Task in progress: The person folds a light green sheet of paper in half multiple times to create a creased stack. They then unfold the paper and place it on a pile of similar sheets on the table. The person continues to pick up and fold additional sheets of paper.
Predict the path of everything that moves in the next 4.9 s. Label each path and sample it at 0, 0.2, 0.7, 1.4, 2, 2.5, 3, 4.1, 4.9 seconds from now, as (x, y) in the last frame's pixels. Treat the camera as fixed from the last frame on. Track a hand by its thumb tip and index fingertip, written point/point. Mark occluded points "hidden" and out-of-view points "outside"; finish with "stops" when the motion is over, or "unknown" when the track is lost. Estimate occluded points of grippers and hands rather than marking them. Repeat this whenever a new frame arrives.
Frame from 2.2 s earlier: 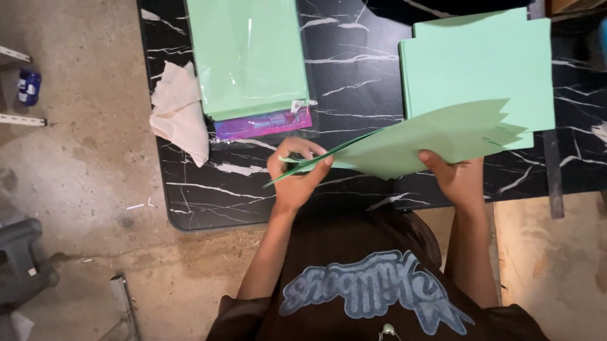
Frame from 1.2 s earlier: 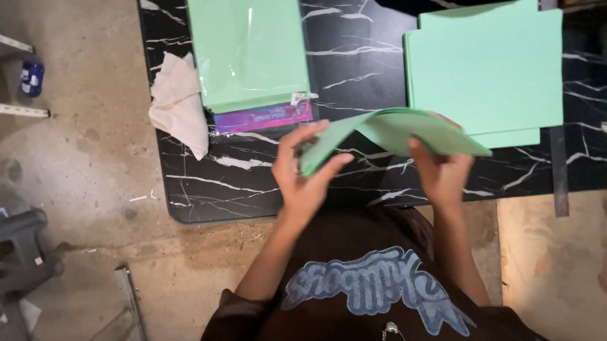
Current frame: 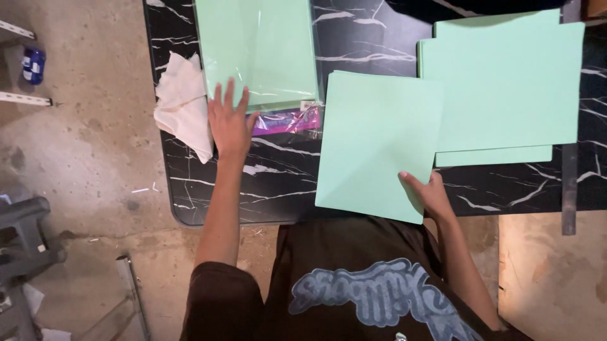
bundle of light green paper sheets: (379, 145) (378, 144) (382, 145) (381, 146) (392, 86) (413, 98) (411, 125) (426, 147) (428, 147)
single light green paper sheet: hidden hidden (261, 46) (280, 125) (385, 167) (369, 158) (394, 149) hidden hidden
left hand: (256, 112)/(243, 87) (255, 108)/(248, 97) (248, 114)/(253, 108) (265, 206)/(262, 209) (366, 106)/(359, 105) (353, 104)/(350, 97) (339, 131)/(334, 127) (359, 144)/(332, 99) (337, 132)/(323, 91)
right hand: (402, 173)/(406, 173) (400, 174)/(406, 173) (402, 174)/(407, 175) (403, 174)/(409, 176) (413, 167)/(414, 158) (412, 169)/(416, 156) (436, 173)/(440, 144) (501, 162)/(497, 126) (558, 146)/(527, 135)

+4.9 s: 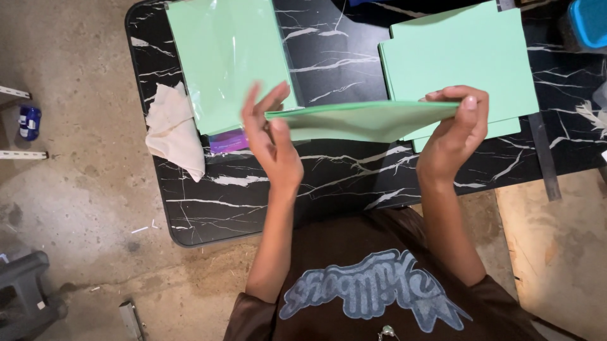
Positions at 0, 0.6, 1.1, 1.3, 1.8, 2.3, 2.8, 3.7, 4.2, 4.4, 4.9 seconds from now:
bundle of light green paper sheets: (363, 119) (366, 115) (357, 91) (360, 93) (368, 100) (368, 109) (378, 108) (334, 117) (335, 130) (349, 145) (313, 164)
left hand: (280, 117)/(264, 85) (307, 117)/(284, 101) (313, 111)/(308, 96) (319, 118)/(317, 111) (322, 128)/(319, 118) (317, 137)/(317, 128) (317, 147)/(318, 137) (261, 137)/(252, 131) (284, 162)/(281, 155) (297, 163)/(294, 155) (278, 172)/(276, 171)
right hand: (470, 100)/(448, 98) (409, 112)/(449, 75) (396, 110)/(396, 112) (384, 115)/(388, 106) (381, 117)/(383, 111) (375, 136)/(378, 130) (374, 147)/(375, 138) (427, 139)/(473, 101) (378, 151)/(380, 144) (381, 154)/(383, 148) (364, 180)/(367, 163)

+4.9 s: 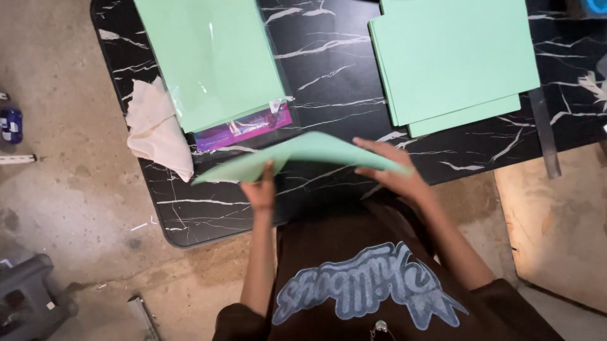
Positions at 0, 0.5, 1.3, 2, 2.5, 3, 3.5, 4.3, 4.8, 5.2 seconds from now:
bundle of light green paper sheets: (305, 153) (299, 179) (292, 177) (305, 156) (355, 165) (366, 127) (339, 148) (400, 88) (442, 81) (441, 75)
left hand: (270, 163)/(268, 161) (257, 182)/(250, 172) (249, 172)/(248, 157) (232, 203)/(248, 183) (257, 213)/(275, 183) (307, 148)/(304, 134) (306, 155)/(304, 148) (376, 159)/(369, 133) (424, 139)/(406, 115) (410, 127)/(395, 134)
right hand: (359, 168)/(362, 149) (387, 105)/(402, 81) (335, 176)/(345, 124) (337, 165)/(340, 125) (386, 160)/(386, 151) (380, 153)/(383, 145) (355, 159)/(357, 153) (447, 124)/(454, 99) (484, 108)/(497, 83) (483, 97)/(504, 71)

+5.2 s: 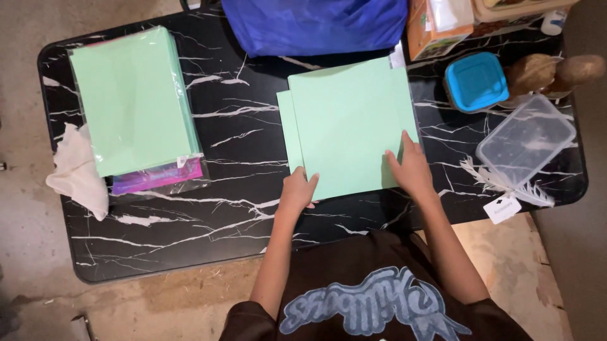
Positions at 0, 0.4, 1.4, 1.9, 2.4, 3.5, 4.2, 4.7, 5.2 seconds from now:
left hand: (318, 175)/(308, 179) (311, 182)/(298, 190) (289, 75)/(284, 90) (281, 100)/(260, 107) (295, 130)/(275, 131) (287, 119)/(277, 98) (279, 112)/(287, 92) (279, 110)/(282, 90) (282, 117)/(283, 95)
right hand: (386, 153)/(408, 131) (391, 150)/(405, 129) (389, 70)/(393, 73) (419, 93)/(423, 82) (406, 128)/(417, 114) (407, 150)/(421, 107) (410, 175)/(395, 125) (459, 241)/(471, 182) unknown

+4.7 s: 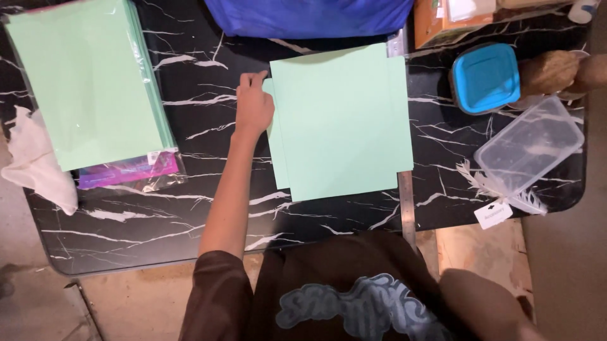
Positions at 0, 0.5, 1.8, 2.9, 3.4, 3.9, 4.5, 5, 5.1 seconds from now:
left hand: (262, 97)/(265, 73) (265, 106)/(266, 81) (280, 128)/(264, 97) (286, 164)/(264, 106) (284, 160)/(279, 149) (278, 129)/(273, 127) (268, 99)/(266, 96) (259, 81)/(271, 86) (260, 81)/(269, 87)

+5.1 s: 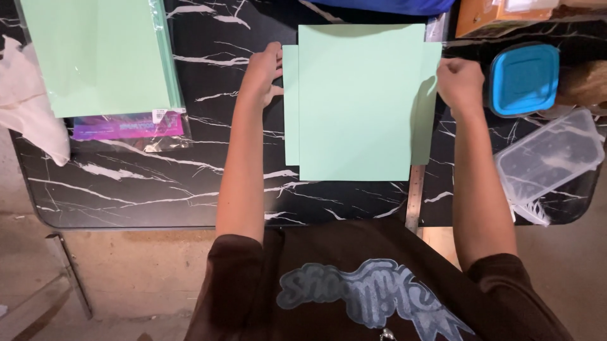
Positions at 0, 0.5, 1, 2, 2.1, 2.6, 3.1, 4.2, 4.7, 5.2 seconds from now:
left hand: (279, 44)/(287, 53) (281, 47)/(290, 60) (292, 59)/(286, 36) (342, 41)/(348, 24) (392, 44)/(399, 30) (411, 66)/(416, 59) (425, 63)/(423, 58) (423, 60)/(425, 55) (417, 66)/(421, 43) (284, 114)/(288, 119)
right hand: (442, 64)/(439, 64) (445, 66)/(436, 60) (432, 61)/(436, 41) (456, 130)/(450, 138) (432, 168)/(430, 167) (429, 178)/(414, 174) (441, 177)/(419, 173) (430, 175)/(417, 171) (437, 176)/(416, 169) (436, 124)/(448, 112)

